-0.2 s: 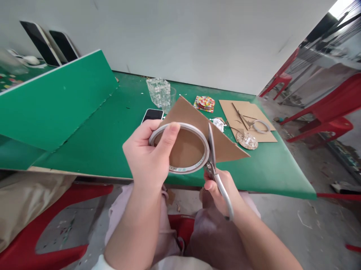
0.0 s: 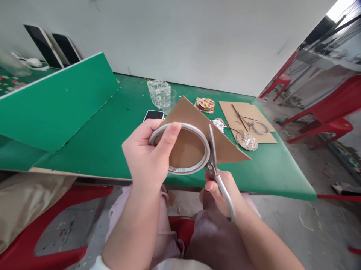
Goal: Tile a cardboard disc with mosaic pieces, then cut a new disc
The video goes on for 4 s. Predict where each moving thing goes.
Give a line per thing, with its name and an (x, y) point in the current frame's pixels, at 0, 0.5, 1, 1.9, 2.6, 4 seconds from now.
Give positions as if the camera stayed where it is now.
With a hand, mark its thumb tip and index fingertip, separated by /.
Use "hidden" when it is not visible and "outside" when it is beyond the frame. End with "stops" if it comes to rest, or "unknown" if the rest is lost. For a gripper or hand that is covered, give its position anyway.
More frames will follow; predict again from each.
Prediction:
thin white tape roll: (180, 149) (181, 148) (186, 151) (184, 148) (186, 152) (187, 158)
brown cardboard disc: (184, 149) (185, 149) (190, 152) (188, 151) (190, 155) (189, 161)
brown cardboard sheet with curved cut: (223, 148) (226, 149) (230, 149) (226, 150) (227, 150) (208, 135)
left hand: (178, 122)/(174, 134) (184, 121)/(175, 132) (191, 124)/(181, 136) (189, 124)/(177, 136) (191, 128)/(185, 137) (196, 141)/(195, 122)
right hand: (206, 186)/(213, 188) (219, 198)/(211, 188) (218, 196)/(213, 185) (212, 185)/(219, 187) (226, 197)/(215, 185) (238, 193)/(216, 202)

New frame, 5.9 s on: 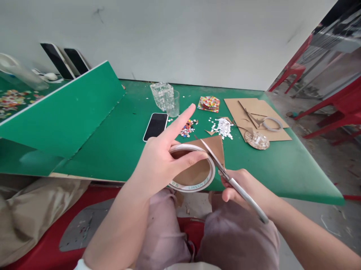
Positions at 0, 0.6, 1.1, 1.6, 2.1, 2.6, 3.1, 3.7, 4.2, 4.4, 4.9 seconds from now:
large silver scissors: (222, 172) (221, 174) (224, 174) (221, 175) (225, 178) (221, 179) (223, 179) (243, 151) (233, 165) (232, 169) (233, 172)
thin white tape roll: (190, 168) (190, 170) (189, 172) (189, 174) (186, 178) (187, 180) (187, 180) (180, 149) (182, 154) stops
brown cardboard disc: (192, 172) (192, 173) (190, 176) (190, 179) (187, 184) (188, 186) (188, 186) (218, 138) (208, 146) (207, 153) (206, 157)
brown cardboard sheet with curved cut: (215, 147) (216, 152) (216, 153) (217, 158) (215, 163) (217, 167) (217, 168) (233, 150) (238, 147) (241, 153) (242, 160)
left hand: (202, 152)/(190, 108) (202, 154)/(192, 115) (204, 159)/(198, 125) (206, 159)/(192, 112) (205, 166)/(198, 119) (214, 170)/(199, 114) (209, 166)/(201, 118) (191, 131)/(191, 134) (210, 139)/(202, 132) (213, 147)/(204, 144) (215, 151)/(208, 147)
right hand: (222, 194)/(232, 191) (239, 203)/(220, 191) (223, 197)/(238, 193) (227, 206)/(230, 195) (222, 203)/(238, 197) (223, 206)/(233, 201) (222, 199)/(237, 198) (243, 155)/(248, 173) (234, 174)/(233, 183) (241, 192)/(222, 184) (234, 193)/(229, 191)

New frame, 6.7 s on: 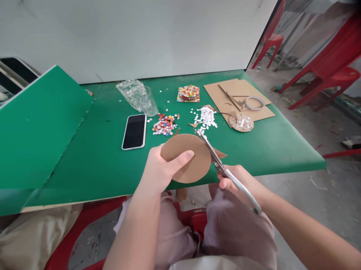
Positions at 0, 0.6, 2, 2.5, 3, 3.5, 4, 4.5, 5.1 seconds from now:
large silver scissors: (220, 166) (221, 167) (199, 165) (246, 138) (197, 139) (206, 136) stops
thin white tape roll: (166, 155) (166, 155) (166, 155) (166, 155) (166, 155) (179, 155) (192, 155) stops
brown cardboard disc: (187, 157) (191, 160) (135, 177) (143, 175) (177, 162) (197, 155) (192, 156) stops
brown cardboard sheet with curved cut: (221, 154) (224, 154) (189, 155) (246, 143) (249, 144) stops
left hand: (194, 150)/(188, 145) (198, 152)/(193, 149) (94, 187)/(122, 160) (118, 176)/(136, 159) (154, 152)/(166, 148) (167, 150)/(169, 151) (181, 150)/(182, 150) (182, 152)/(184, 152) (182, 153)/(183, 151)
right hand: (220, 182)/(226, 184) (225, 185)/(226, 183) (212, 162)/(205, 163) (254, 145)/(258, 144) (187, 157)/(196, 154) (203, 151)/(210, 146) (196, 152)/(204, 146) (196, 149)/(206, 145) (197, 152)/(207, 147)

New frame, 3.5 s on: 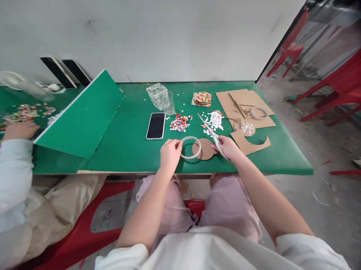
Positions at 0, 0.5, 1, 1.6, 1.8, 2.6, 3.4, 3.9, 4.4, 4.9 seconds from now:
large silver scissors: (213, 135) (210, 134) (213, 135) (212, 135) (213, 132) (242, 135) (218, 134) (209, 135) (227, 144) (204, 156)
thin white tape roll: (190, 148) (200, 149) (201, 149) (201, 150) (201, 150) (208, 155) (198, 156) (194, 151) (187, 137) (190, 129)
brown cardboard disc: (204, 149) (200, 150) (201, 149) (201, 150) (201, 150) (207, 155) (198, 156) (196, 152) (189, 138) (190, 130)
left hand: (182, 143)/(183, 144) (192, 144)/(193, 144) (193, 145)/(194, 146) (193, 146)/(194, 145) (193, 145)/(194, 144) (195, 156)/(198, 147) (190, 144)/(194, 149) (191, 137)/(190, 146) (174, 122)/(182, 130) (168, 117)/(183, 119)
right hand: (209, 147)/(215, 144) (204, 146)/(211, 143) (204, 144)/(212, 142) (204, 147)/(212, 144) (205, 146)/(213, 144) (219, 150)/(231, 149) (206, 151)/(215, 149) (202, 150)/(208, 147) (208, 147)/(215, 150) (186, 170)/(194, 157)

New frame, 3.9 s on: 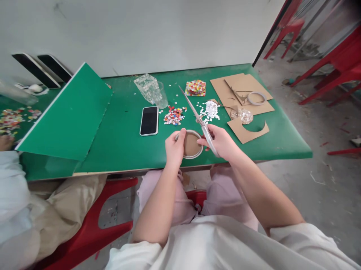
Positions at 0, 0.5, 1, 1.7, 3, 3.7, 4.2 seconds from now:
large silver scissors: (203, 126) (222, 134) (199, 148) (189, 142) (202, 140) (196, 145) (196, 146)
thin white tape roll: (190, 144) (180, 130) (180, 121) (169, 120) (174, 124) stops
brown cardboard disc: (191, 145) (181, 131) (180, 122) (171, 120) (175, 124) stops
left hand: (183, 130)/(184, 139) (163, 115)/(173, 122) (153, 109)/(172, 110) (141, 108)/(163, 115) (150, 113)/(168, 115) (149, 115)/(168, 118) (151, 113)/(170, 120)
right hand: (196, 142)/(203, 138) (202, 139)/(209, 142) (181, 165)/(189, 150) (173, 163)/(177, 135) (189, 159)/(189, 148) (186, 165)/(182, 144) (185, 166)/(183, 144)

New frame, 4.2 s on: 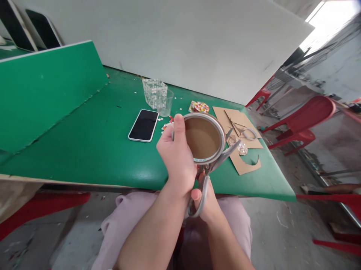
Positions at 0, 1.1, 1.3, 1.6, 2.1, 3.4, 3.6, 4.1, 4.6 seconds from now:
large silver scissors: (208, 169) (210, 169) (211, 170) (213, 172) (214, 173) (220, 174) (220, 175) (221, 177) (222, 179)
thin white tape roll: (200, 138) (202, 139) (202, 139) (206, 142) (205, 141) (208, 145) (208, 145) (207, 148) (207, 150)
brown cardboard disc: (201, 138) (203, 139) (204, 139) (207, 142) (207, 141) (211, 145) (211, 145) (210, 148) (211, 151)
left hand: (179, 115)/(190, 130) (183, 116)/(192, 129) (184, 116)/(192, 130) (189, 116)/(194, 135) (189, 116)/(192, 137) (197, 119)/(197, 138) (198, 118)/(194, 141) (197, 120)/(196, 138) (200, 122)/(197, 142)
right hand: (195, 195)/(188, 163) (196, 185)/(191, 179) (196, 184)/(192, 180) (200, 191)/(190, 175) (200, 188)/(198, 184) (214, 200)/(201, 184) (212, 196)/(206, 189) unknown

